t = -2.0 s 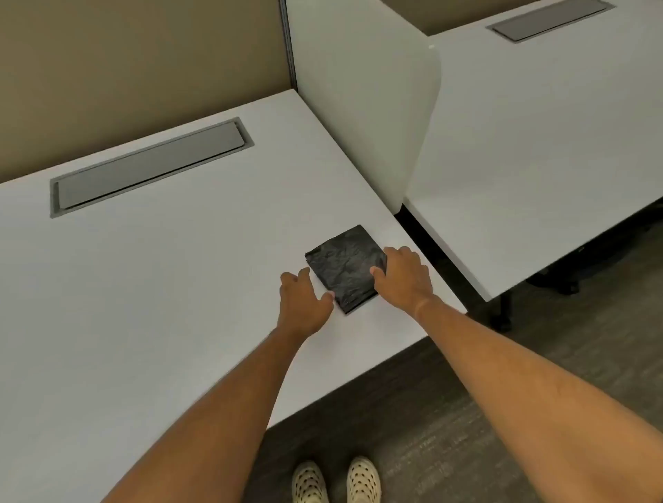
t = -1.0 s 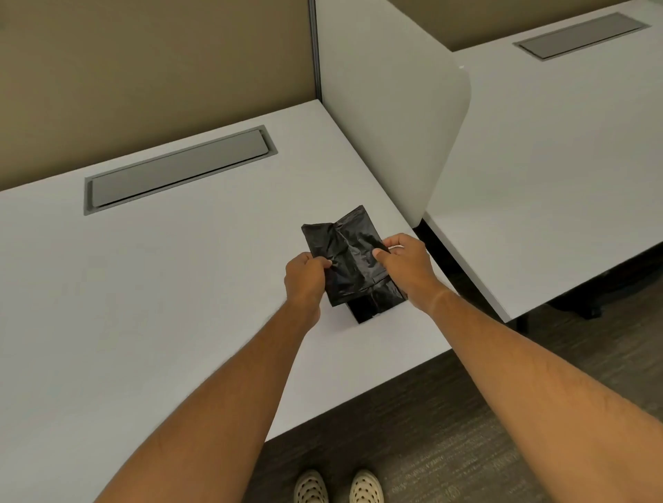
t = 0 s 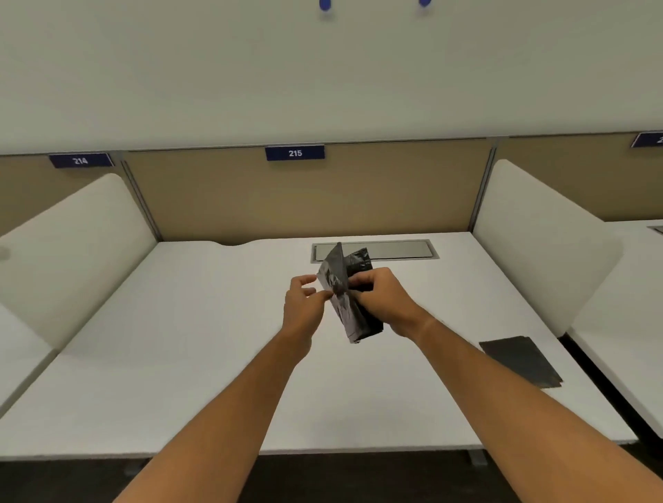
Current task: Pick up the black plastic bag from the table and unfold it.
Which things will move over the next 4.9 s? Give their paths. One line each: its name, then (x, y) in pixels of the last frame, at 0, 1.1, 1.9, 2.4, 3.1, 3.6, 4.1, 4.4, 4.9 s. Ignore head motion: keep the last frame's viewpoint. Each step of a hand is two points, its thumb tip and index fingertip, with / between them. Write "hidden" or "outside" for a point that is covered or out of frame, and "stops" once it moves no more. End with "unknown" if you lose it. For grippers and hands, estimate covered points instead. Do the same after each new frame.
black plastic bag: (350, 294) (291, 332) (301, 313) (293, 337) (293, 347) (294, 317) (276, 322) (269, 308) (267, 291)
left hand: (330, 289)/(319, 280) (295, 267)/(303, 281) (281, 277)/(290, 283) (179, 299)/(178, 303) (292, 260)/(287, 269) (218, 237)/(226, 239) (246, 222)/(253, 232) (246, 200)/(244, 214) (162, 189)/(165, 192)
right hand: (350, 294)/(337, 290) (288, 299)/(290, 285) (307, 281)/(308, 288) (385, 262)/(385, 267) (297, 253)/(289, 260) (338, 213)/(329, 214) (327, 233)/(317, 235) (300, 196)/(319, 218) (360, 259)/(366, 265)

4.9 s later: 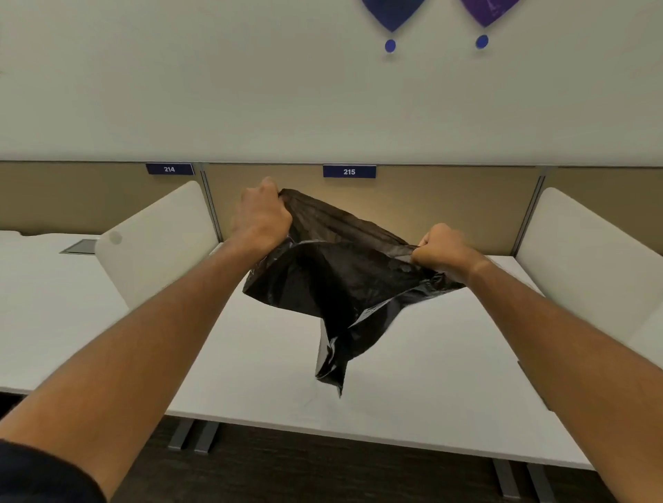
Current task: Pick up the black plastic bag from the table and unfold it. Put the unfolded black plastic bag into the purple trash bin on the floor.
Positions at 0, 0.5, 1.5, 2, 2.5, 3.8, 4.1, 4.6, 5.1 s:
black plastic bag: (342, 278) (323, 274) (152, 422) outside outside outside outside outside outside
left hand: (277, 194)/(276, 196) (230, 213)/(227, 208) outside outside outside outside outside outside outside
right hand: (418, 261)/(423, 266) (428, 237)/(428, 235) (234, 361)/(228, 370) outside outside outside outside outside outside

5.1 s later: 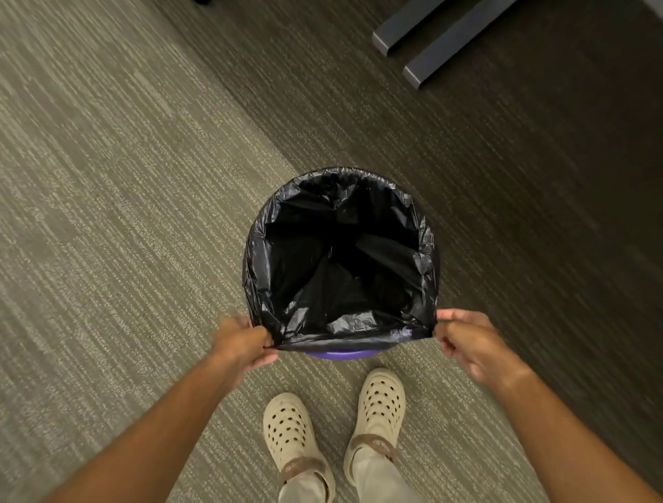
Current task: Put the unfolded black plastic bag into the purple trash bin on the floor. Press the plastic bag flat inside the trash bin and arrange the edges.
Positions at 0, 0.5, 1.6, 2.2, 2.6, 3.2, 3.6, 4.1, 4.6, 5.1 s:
left hand: (266, 344)/(264, 328) (285, 341)/(281, 335) (248, 235)/(260, 237) (237, 239)/(229, 239) (350, 287)/(333, 245) (335, 291)/(323, 277) (329, 256)/(324, 233) (324, 314)/(318, 281) (320, 292)/(309, 261) (326, 306)/(313, 278)
right hand: (436, 338)/(427, 319) (415, 322)/(409, 318) (422, 209)/(405, 221) (457, 236)/(456, 243) (340, 275)/(329, 237) (342, 275)/(344, 260) (342, 309)/(336, 279) (327, 211)/(330, 214) (348, 295)/(345, 266) (331, 277)/(327, 253)

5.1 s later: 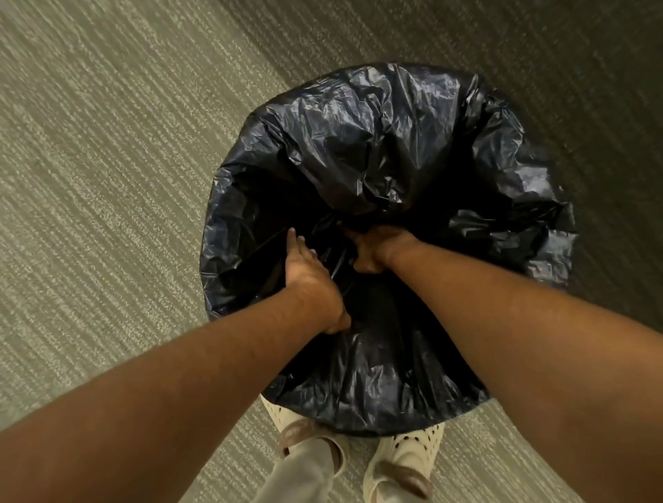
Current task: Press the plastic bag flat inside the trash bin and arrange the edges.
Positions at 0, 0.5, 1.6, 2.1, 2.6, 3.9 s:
black plastic bag: (378, 247) (380, 251) (391, 258) (385, 259) (383, 257) (381, 264)
left hand: (346, 310)/(325, 264) (360, 249)/(353, 241) (363, 259)/(359, 214) (304, 90)/(312, 86) (298, 67)/(288, 130) (188, 265)/(208, 268)
right hand: (350, 261)/(345, 225) (352, 258)/(353, 252) (432, 254)/(417, 207) (469, 76)/(450, 115) (468, 42)/(506, 102) (612, 239)/(531, 260)

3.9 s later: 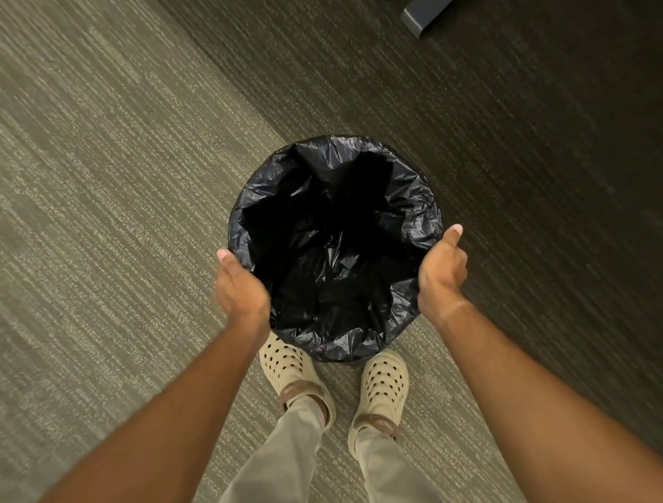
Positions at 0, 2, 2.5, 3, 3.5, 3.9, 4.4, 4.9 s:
black plastic bag: (336, 249) (338, 240) (335, 244) (334, 246) (359, 210) (437, 100) (496, 20) (512, 24)
purple trash bin: (336, 251) (336, 251) (336, 251) (334, 249) (358, 217) (432, 112) (489, 34) (503, 37)
left hand: (220, 253)/(227, 260) (307, 323)/(300, 320) (221, 249)/(220, 251) (219, 244)/(228, 251) (242, 195)/(242, 182) (316, 71)/(313, 67) outside/(377, 1) outside
right hand: (462, 227)/(432, 244) (435, 324)/(408, 338) (464, 231)/(444, 241) (466, 231)/(442, 246) (465, 229)/(465, 223) (537, 128)/(529, 135) (596, 50)/(585, 67) (598, 59)/(595, 76)

